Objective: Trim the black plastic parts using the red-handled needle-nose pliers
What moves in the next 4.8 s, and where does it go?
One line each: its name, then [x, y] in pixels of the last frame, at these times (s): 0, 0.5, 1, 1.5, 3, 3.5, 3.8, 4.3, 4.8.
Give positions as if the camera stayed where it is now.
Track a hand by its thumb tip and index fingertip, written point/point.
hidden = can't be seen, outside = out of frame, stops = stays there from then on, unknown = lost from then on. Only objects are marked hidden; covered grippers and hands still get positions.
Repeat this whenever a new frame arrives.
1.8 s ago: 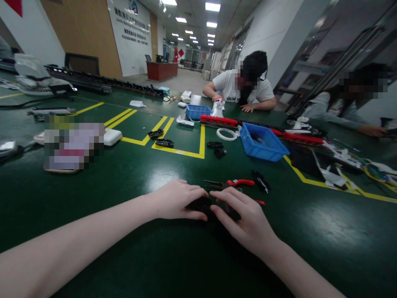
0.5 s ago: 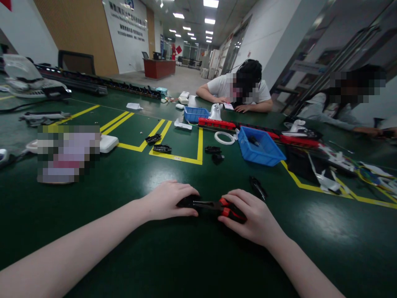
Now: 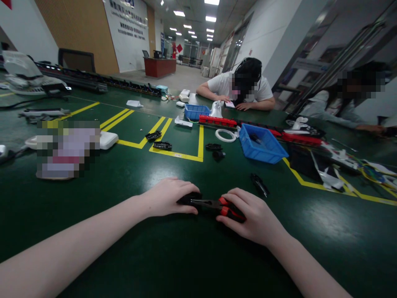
right hand: [220, 216]/[221, 200] [224, 214]/[223, 202] [222, 212]/[221, 200] [224, 211]/[222, 197] [221, 213]/[221, 199] [224, 212]/[223, 199] [222, 213]/[221, 200] [225, 210]/[224, 194] [224, 210]/[224, 196]

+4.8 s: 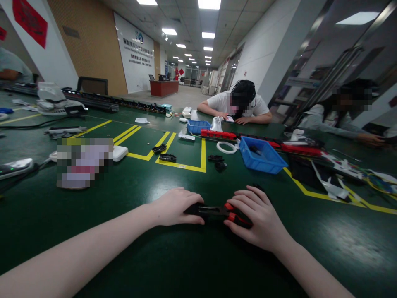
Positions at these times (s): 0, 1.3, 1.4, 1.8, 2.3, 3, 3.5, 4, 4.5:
right hand: [228, 219]/[227, 204] [225, 221]/[226, 209] [226, 221]/[226, 210] [227, 220]/[228, 209] [225, 221]/[226, 209] [227, 219]/[226, 204] [225, 221]/[225, 209] [225, 222]/[225, 211] [231, 225]/[227, 216]

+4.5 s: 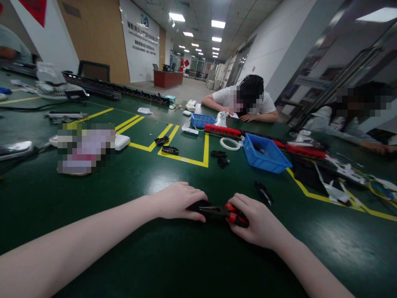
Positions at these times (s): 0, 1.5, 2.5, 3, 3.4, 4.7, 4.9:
right hand: [231, 220]/[228, 212] [231, 223]/[226, 213] [234, 219]/[229, 207] [233, 219]/[228, 209] [235, 216]/[230, 206] [233, 215]/[227, 204] [233, 216]/[227, 204]

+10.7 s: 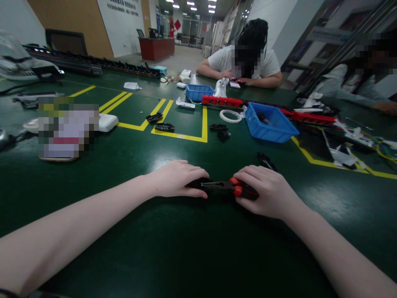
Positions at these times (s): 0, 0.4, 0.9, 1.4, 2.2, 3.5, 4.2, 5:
red-handled needle-nose pliers: [235, 187] [233, 188] [233, 185] [232, 186] [234, 187] [236, 174] [237, 174] [228, 171]
left hand: [207, 197]/[206, 180] [207, 197]/[206, 180] [207, 198]/[206, 181] [207, 198]/[206, 181] [206, 196]/[207, 179] [203, 189]/[206, 175] [200, 185]/[204, 182] [193, 184]/[199, 183]
right hand: [237, 192]/[233, 182] [236, 192]/[232, 183] [235, 188]/[230, 178] [234, 190]/[229, 179] [235, 192]/[232, 181] [231, 182]/[235, 169] [233, 179]/[238, 165] [239, 187]/[238, 156]

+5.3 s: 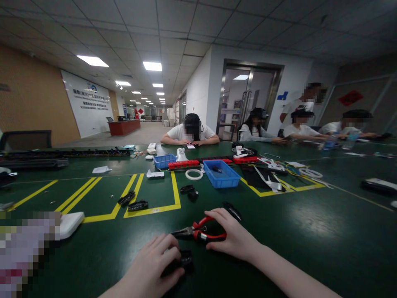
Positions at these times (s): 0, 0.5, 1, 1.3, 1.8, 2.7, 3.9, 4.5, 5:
red-handled needle-nose pliers: [197, 232] [201, 233] [206, 226] [209, 219] [208, 235] [210, 248] [210, 251] [211, 250] [209, 253]
black plastic part: [179, 263] [178, 263] [177, 260] [174, 253] [168, 258] [170, 265] [171, 265] stops
left hand: [174, 266]/[179, 262] [174, 268]/[177, 263] [176, 264]/[177, 261] [176, 261]/[177, 255] [177, 264]/[183, 248] [180, 274]/[191, 249] [182, 274]/[189, 253] [182, 275]/[189, 253] [182, 280]/[189, 255]
right hand: [209, 247]/[204, 213] [209, 240]/[212, 204] [211, 218]/[218, 204] [218, 210]/[224, 200] [218, 227]/[224, 212] [217, 229]/[218, 223] [213, 237]/[217, 225] [214, 237]/[218, 225] [211, 242]/[217, 227]

